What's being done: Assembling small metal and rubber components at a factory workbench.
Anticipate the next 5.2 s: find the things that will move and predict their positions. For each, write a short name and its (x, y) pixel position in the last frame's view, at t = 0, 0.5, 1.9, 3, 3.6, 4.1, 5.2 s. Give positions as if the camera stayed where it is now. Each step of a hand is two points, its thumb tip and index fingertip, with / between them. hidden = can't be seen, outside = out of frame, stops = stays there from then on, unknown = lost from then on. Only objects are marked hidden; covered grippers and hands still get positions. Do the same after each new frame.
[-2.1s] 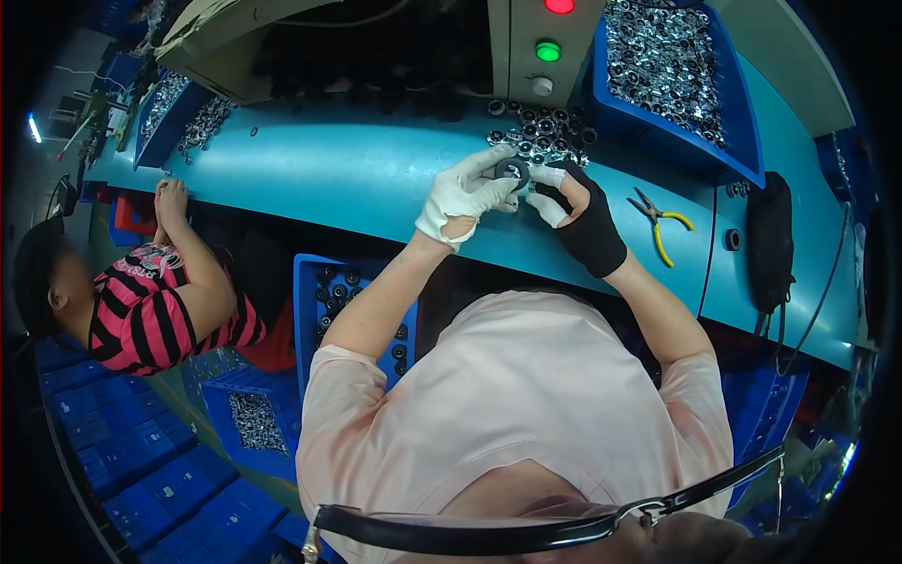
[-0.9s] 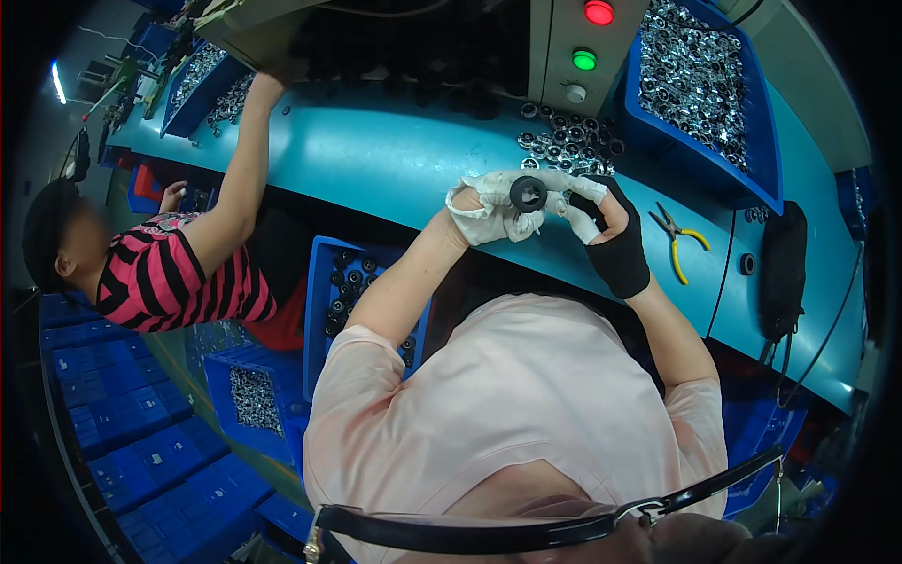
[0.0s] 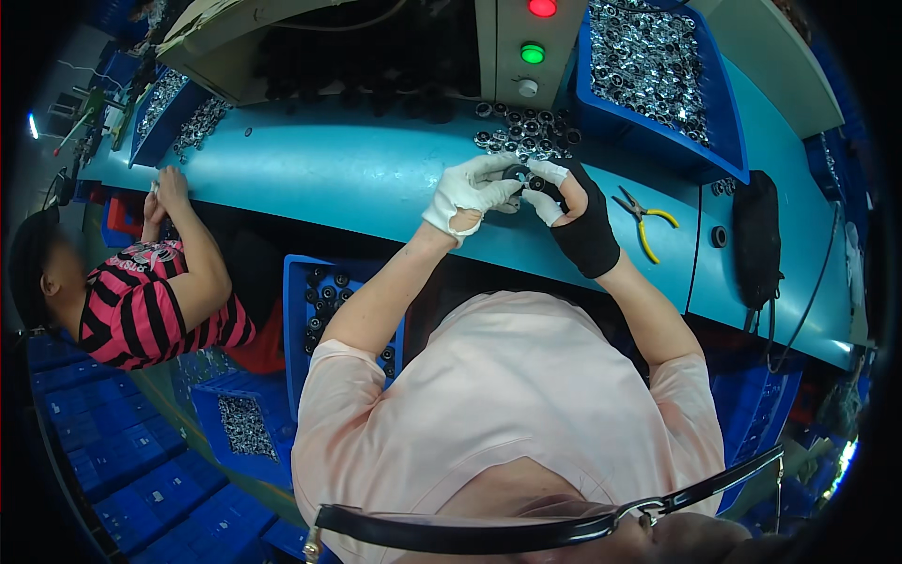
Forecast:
black rubber ring: (517, 178) hidden hidden hidden (528, 207) (520, 190) (506, 223)
left hand: (514, 184)/(512, 161) (517, 168)/(526, 163) (519, 177)/(524, 176) (498, 180)/(505, 185) (517, 201)/(517, 187) (510, 183)/(513, 173) (494, 209)/(497, 213)
right hand: (531, 196)/(532, 168) (522, 197)/(517, 168) (524, 202)/(538, 195) (504, 212)/(510, 195) (517, 231)/(518, 190) (526, 215)/(524, 182) (502, 239)/(504, 223)

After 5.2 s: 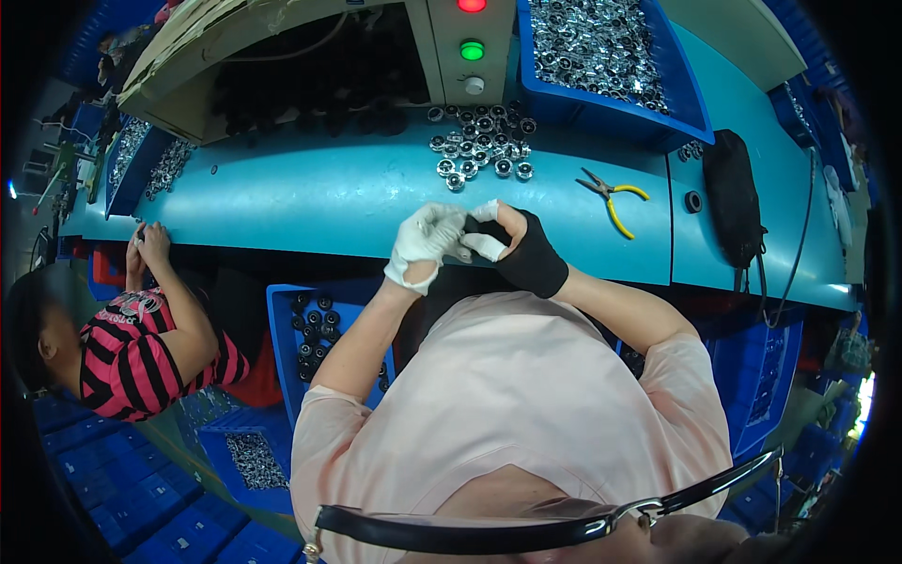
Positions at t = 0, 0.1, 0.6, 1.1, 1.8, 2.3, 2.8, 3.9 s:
shiny metal insert: hidden hidden (529, 173) (542, 161) hidden hidden (495, 198) (490, 167)
left hand: (457, 213)/(462, 217) (459, 223)/(457, 222) (337, 311)/(326, 320) (337, 311)/(335, 314) (403, 314)/(401, 323) (451, 229)/(450, 220) (409, 53)/(408, 34) (405, 145)/(415, 140)
right hand: (469, 241)/(469, 225) (465, 249)/(462, 230) (525, 193)/(536, 165) (545, 178)/(537, 167) (548, 169)/(549, 163) (492, 210)/(493, 183) (499, 211)/(485, 192) (485, 179)/(478, 152)

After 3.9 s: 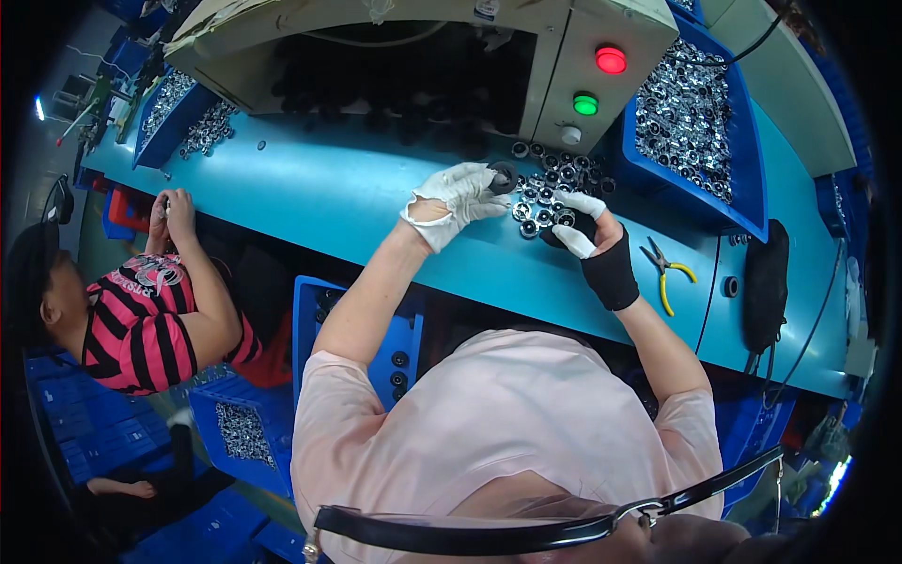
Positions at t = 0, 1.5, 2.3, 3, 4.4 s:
black rubber ring: (500, 178) (518, 204) (505, 211) (541, 218) (538, 241)
shiny metal insert: (565, 220) (534, 221) (538, 228) (567, 224) hidden
left hand: (488, 178)/(496, 172) (509, 203)/(510, 187) (508, 209)/(529, 194) (536, 210)/(533, 200) (549, 249)/(545, 235)
right hand: (558, 231)/(557, 201) (538, 230)/(534, 202) (541, 253)/(536, 219) (562, 240)/(570, 207) (546, 262)/(561, 245)

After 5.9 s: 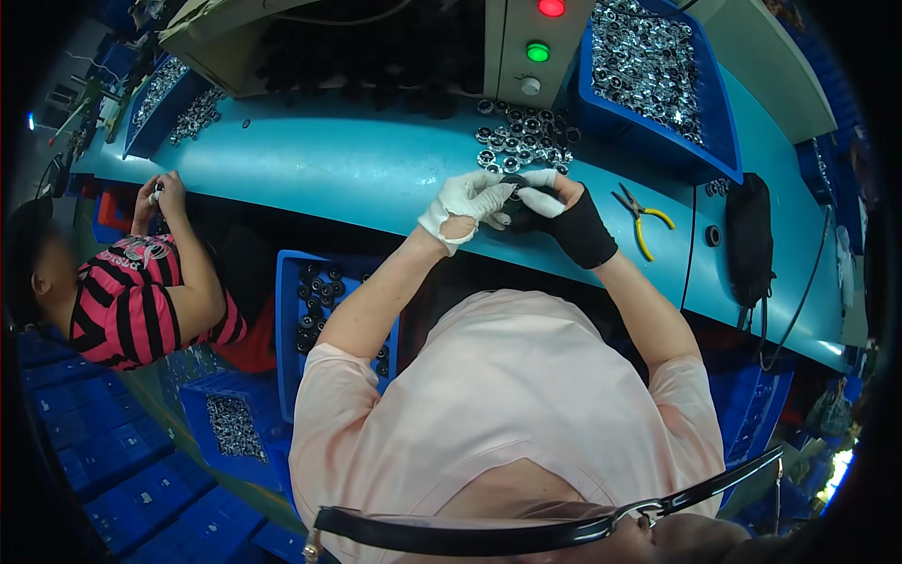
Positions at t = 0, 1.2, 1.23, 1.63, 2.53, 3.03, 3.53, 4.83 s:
black rubber ring: hidden hidden hidden hidden (483, 160) (511, 181) (511, 182) (489, 179)
left hand: (509, 190)/(513, 190) (416, 33)/(415, 22) (412, 28)/(412, 17) (390, 17)/(391, 5) (469, 155)/(481, 141) (495, 175)/(511, 170) (497, 174)/(508, 167) (484, 172)/(506, 165)
right hand: (525, 194)/(519, 186) (499, 211)/(498, 204) (497, 214)/(495, 206) (501, 219)/(494, 205) (528, 192)/(530, 167) (534, 198)/(535, 169) (534, 200)/(536, 174) (519, 206)/(519, 173)

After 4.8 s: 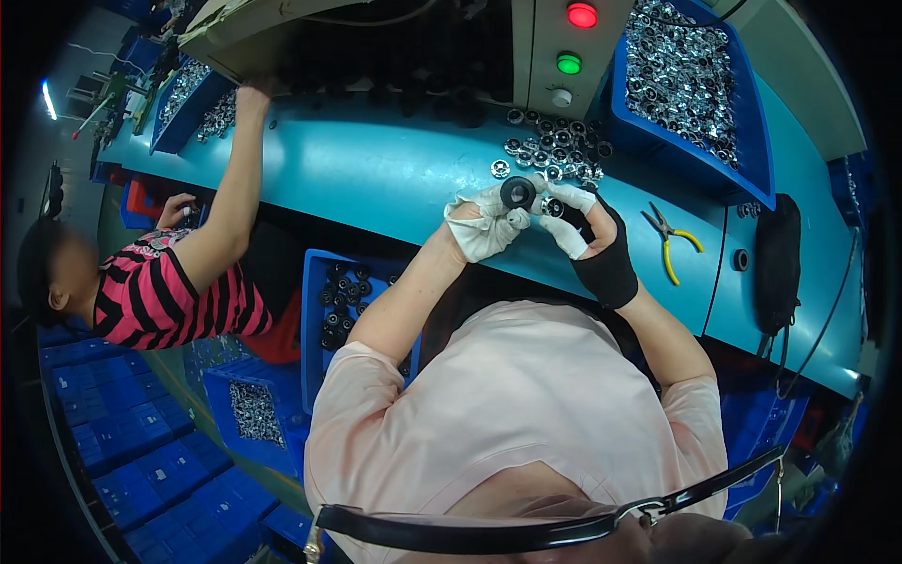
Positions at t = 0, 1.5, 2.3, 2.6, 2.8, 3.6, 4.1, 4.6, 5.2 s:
black rubber ring: (517, 193) (528, 227) (561, 230) (548, 222) (549, 217) (541, 218) hidden hidden hidden
shiny metal insert: (552, 207) hidden hidden (546, 226) hidden hidden hidden hidden hidden
left hand: (512, 186)/(535, 179) (541, 236)/(537, 218) (545, 227)/(552, 212) (531, 212)/(542, 205) (537, 217)/(546, 209) (548, 218)/(542, 215) (457, 263)/(454, 265) (388, 182)/(394, 168) (462, 8)/outside
right hand: (546, 225)/(548, 191) (541, 245)/(547, 223) (544, 243)/(554, 230) (542, 237)/(548, 219) (542, 231)/(549, 217) (545, 239)/(549, 202) (520, 241)/(517, 205) (506, 182)/(504, 176) (517, 232)/(505, 207)

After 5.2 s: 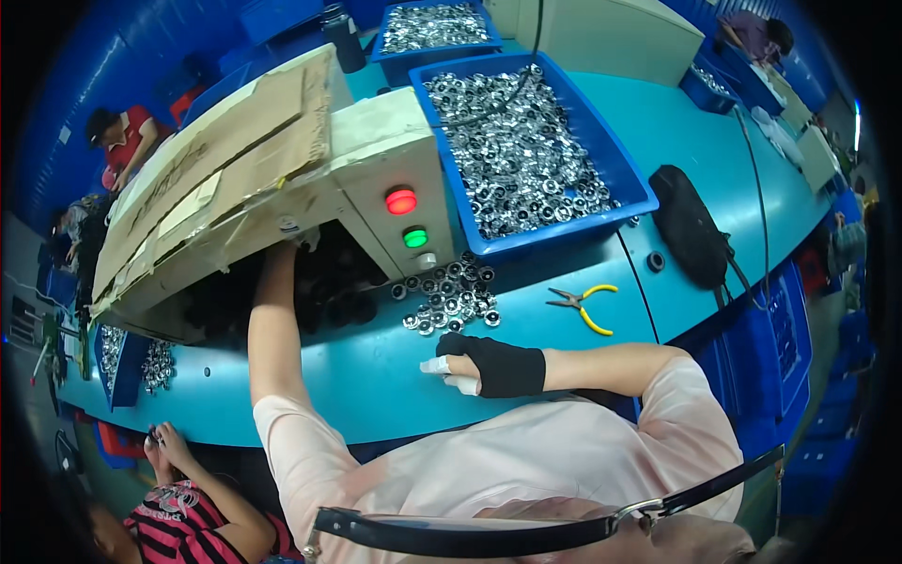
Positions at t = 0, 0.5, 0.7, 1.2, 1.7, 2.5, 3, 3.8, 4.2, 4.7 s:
black rubber ring: hidden (344, 283) (408, 327) (433, 340) (438, 335) (447, 337) (434, 346) (464, 354) stops
left hand: (312, 189)/(305, 174) (350, 275)/(341, 263) (408, 337)/(400, 310) (433, 352)/(423, 321) (440, 353)/(431, 319) (458, 346)/(444, 321) (439, 349)/(436, 336) (459, 347)/(457, 335) (458, 345)/(456, 336) (459, 357)/(455, 345)
right hand: (454, 383)/(433, 369) (459, 344)/(443, 321) (454, 350)/(442, 326) (461, 351)/(447, 326) (457, 351)/(447, 325) (457, 354)/(444, 324) (449, 360)/(438, 341) (469, 373)/(451, 329) (467, 368)/(450, 323) (470, 378)/(455, 337)

